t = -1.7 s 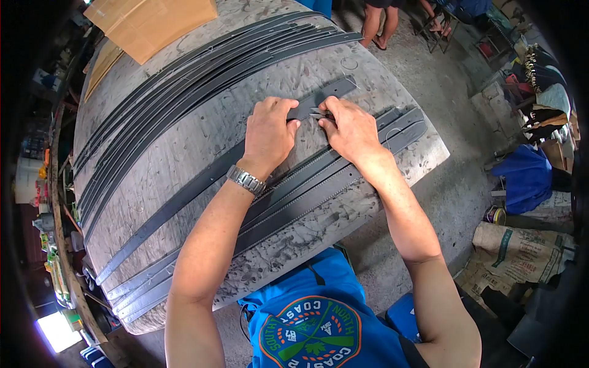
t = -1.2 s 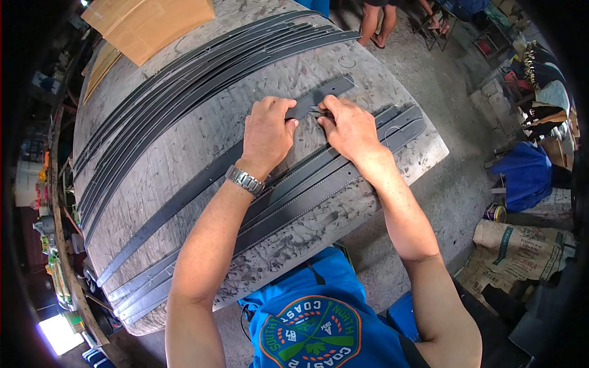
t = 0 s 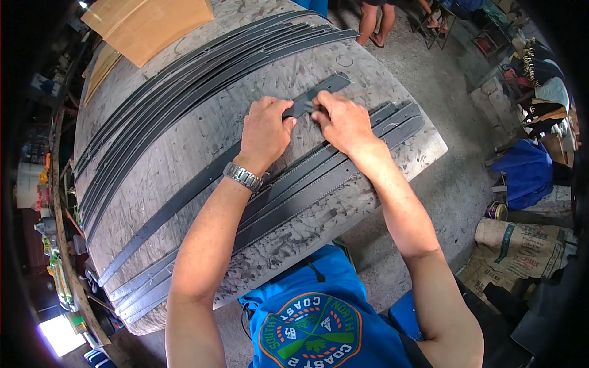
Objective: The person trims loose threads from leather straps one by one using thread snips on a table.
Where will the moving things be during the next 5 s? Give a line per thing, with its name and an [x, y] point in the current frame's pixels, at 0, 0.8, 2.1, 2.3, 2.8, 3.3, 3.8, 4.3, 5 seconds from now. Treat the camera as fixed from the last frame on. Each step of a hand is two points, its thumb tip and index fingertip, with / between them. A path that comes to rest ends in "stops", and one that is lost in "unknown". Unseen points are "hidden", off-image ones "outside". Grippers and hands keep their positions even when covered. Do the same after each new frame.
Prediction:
long black leather strap: [227, 158] [227, 159] [188, 192] [187, 193] [182, 201] [159, 215] [196, 185] [200, 173] [213, 158]
small metal thread snips: [318, 108] [318, 96] [317, 96] [276, 112] [278, 109] [281, 108] [277, 112] [282, 107] [308, 94]
left hand: [292, 122]/[289, 104] [291, 122]/[289, 104] [209, 186]/[205, 179] [208, 183]/[208, 184] [212, 186]/[207, 179] [179, 208]/[165, 200] [238, 154]/[233, 149] [158, 208]/[158, 204] [149, 204]/[145, 198]
right hand: [316, 114]/[320, 105] [320, 103]/[325, 93] [309, 103]/[313, 87] [273, 123]/[276, 106] [269, 118]/[275, 103] [276, 116]/[279, 100] [270, 124]/[274, 105] [271, 116]/[274, 104] [296, 101]/[303, 95]

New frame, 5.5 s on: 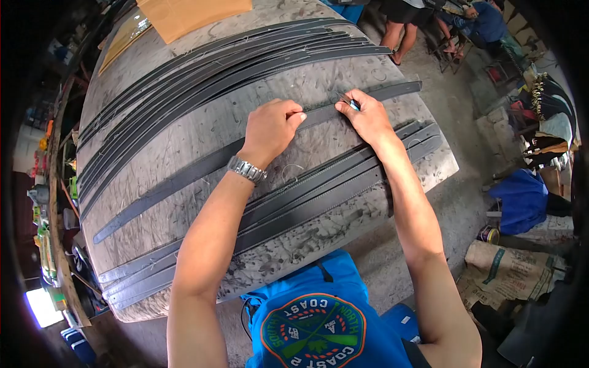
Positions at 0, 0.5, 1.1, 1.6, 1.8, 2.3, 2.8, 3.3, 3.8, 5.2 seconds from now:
long black leather strap: [250, 144] [258, 136] [257, 144] [261, 143] [259, 147] [257, 146] [230, 147] [222, 150] stops
small metal thread snips: [351, 102] [351, 103] [369, 98] [371, 95] [368, 96] [370, 97] [356, 100] [346, 100] [348, 102] [370, 88]
left hand: [301, 117]/[298, 111] [300, 116]/[298, 112] [302, 126]/[303, 117] [303, 129]/[304, 126] [302, 128]/[303, 125] [301, 130]/[303, 126] [243, 140]/[242, 135] [255, 133]/[254, 129] [269, 122]/[269, 119] [254, 124]/[254, 117]
right hand: [336, 105]/[343, 100] [336, 105]/[344, 100] [354, 104]/[351, 99] [356, 97]/[353, 84] [353, 99]/[350, 88] [354, 100]/[350, 91] [344, 103]/[346, 83] [337, 105]/[344, 91] [337, 106]/[346, 93] [359, 90]/[368, 81]

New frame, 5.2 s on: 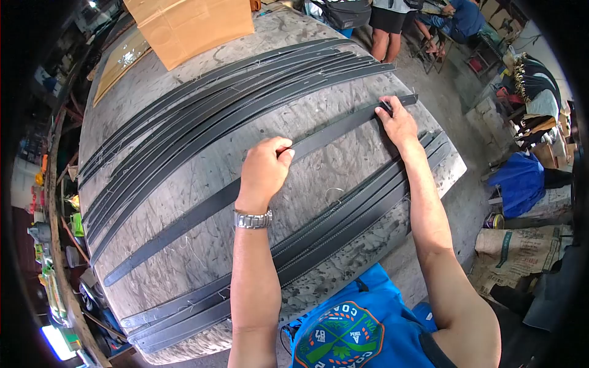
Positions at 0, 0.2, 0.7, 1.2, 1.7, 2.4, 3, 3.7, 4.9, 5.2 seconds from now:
long black leather strap: [250, 180] [251, 182] [254, 179] [248, 184] [247, 183] [251, 184] [257, 189] [255, 190] [260, 191] [261, 191]
small metal thread snips: [386, 107] [385, 108] [385, 108] [352, 133] [353, 132] [344, 136] [336, 147] [334, 147] [338, 151] [337, 151]
left hand: [291, 152]/[289, 145] [297, 151]/[292, 140] [302, 144]/[293, 147] [312, 158]/[300, 142] [302, 155]/[290, 138] [303, 150]/[299, 142] [316, 157]/[312, 144] [315, 157]/[312, 145] [320, 161]/[316, 149] [320, 161]/[316, 149]
right hand: [377, 109]/[382, 100] [377, 109]/[383, 100] [377, 110]/[383, 100] [348, 141]/[346, 123] [350, 141]/[350, 125] [341, 145]/[340, 126] [334, 154]/[334, 140] [332, 155]/[332, 140] [337, 159]/[336, 146] [335, 159]/[336, 146]

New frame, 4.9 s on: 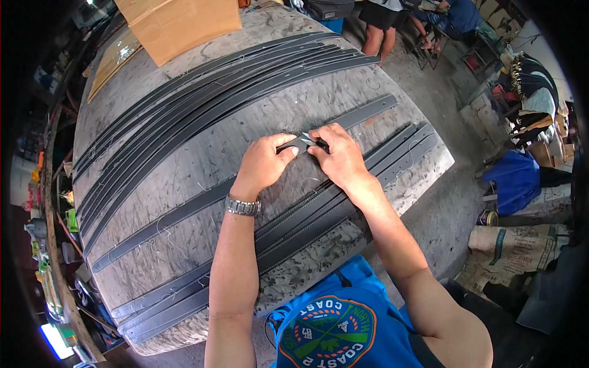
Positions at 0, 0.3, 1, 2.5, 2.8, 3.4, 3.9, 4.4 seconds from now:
left hand: [296, 151]/[293, 140] [296, 151]/[293, 140] [293, 145]/[294, 134] [291, 137]/[294, 133] stops
right hand: [313, 149]/[313, 136] [312, 150]/[313, 136] [304, 143]/[306, 125] [312, 137]/[312, 125] [310, 137]/[311, 125] [309, 137]/[309, 125] [304, 135]/[306, 125] [304, 136]/[311, 125]

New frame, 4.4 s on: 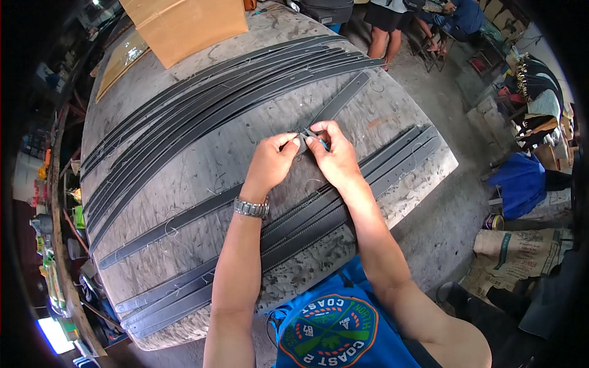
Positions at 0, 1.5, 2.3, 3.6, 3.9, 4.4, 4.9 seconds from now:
long black leather strap: [242, 189] [257, 170] [253, 177] [245, 180] [245, 181] [261, 187] [259, 185]
small metal thread snips: [315, 138] [326, 123] [325, 124] [304, 143] [324, 130] [346, 136] [343, 136]
left hand: [296, 139]/[297, 137] [292, 133]/[287, 131] [283, 141]/[282, 143] [276, 137]/[275, 140] [288, 150]/[281, 142] [298, 174]/[295, 164] [303, 165]/[293, 150]
right hand: [307, 139]/[314, 128] [320, 128]/[331, 122] [319, 130]/[332, 124] [298, 143]/[304, 141] [320, 137]/[325, 121] [341, 139]/[343, 121] [337, 141]/[342, 133]

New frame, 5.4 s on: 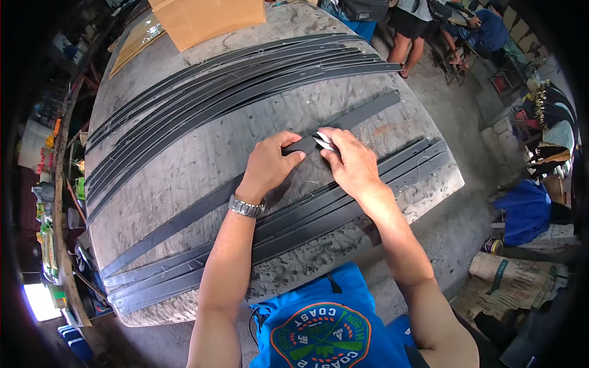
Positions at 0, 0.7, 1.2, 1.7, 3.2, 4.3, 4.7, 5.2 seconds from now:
long black leather strap: [246, 178] [236, 184] [237, 184] [234, 190] [234, 192] [236, 191] [236, 190] [235, 185]
small metal thread snips: [326, 143] [316, 144] [314, 143] [314, 141] [314, 142] [316, 144] [314, 143] [328, 144]
left hand: [302, 156]/[295, 138] [300, 153]/[297, 142] [299, 154]/[298, 144] [297, 146]/[301, 138] [298, 151]/[303, 143] [300, 153]/[305, 145] [299, 153]/[305, 146] [294, 154]/[298, 142]
right hand: [324, 153]/[326, 133] [316, 153]/[315, 135] [315, 152]/[315, 138] [309, 149]/[312, 134] [312, 150]/[313, 138] [312, 151]/[314, 139] [310, 149]/[312, 136] [320, 150]/[323, 137]

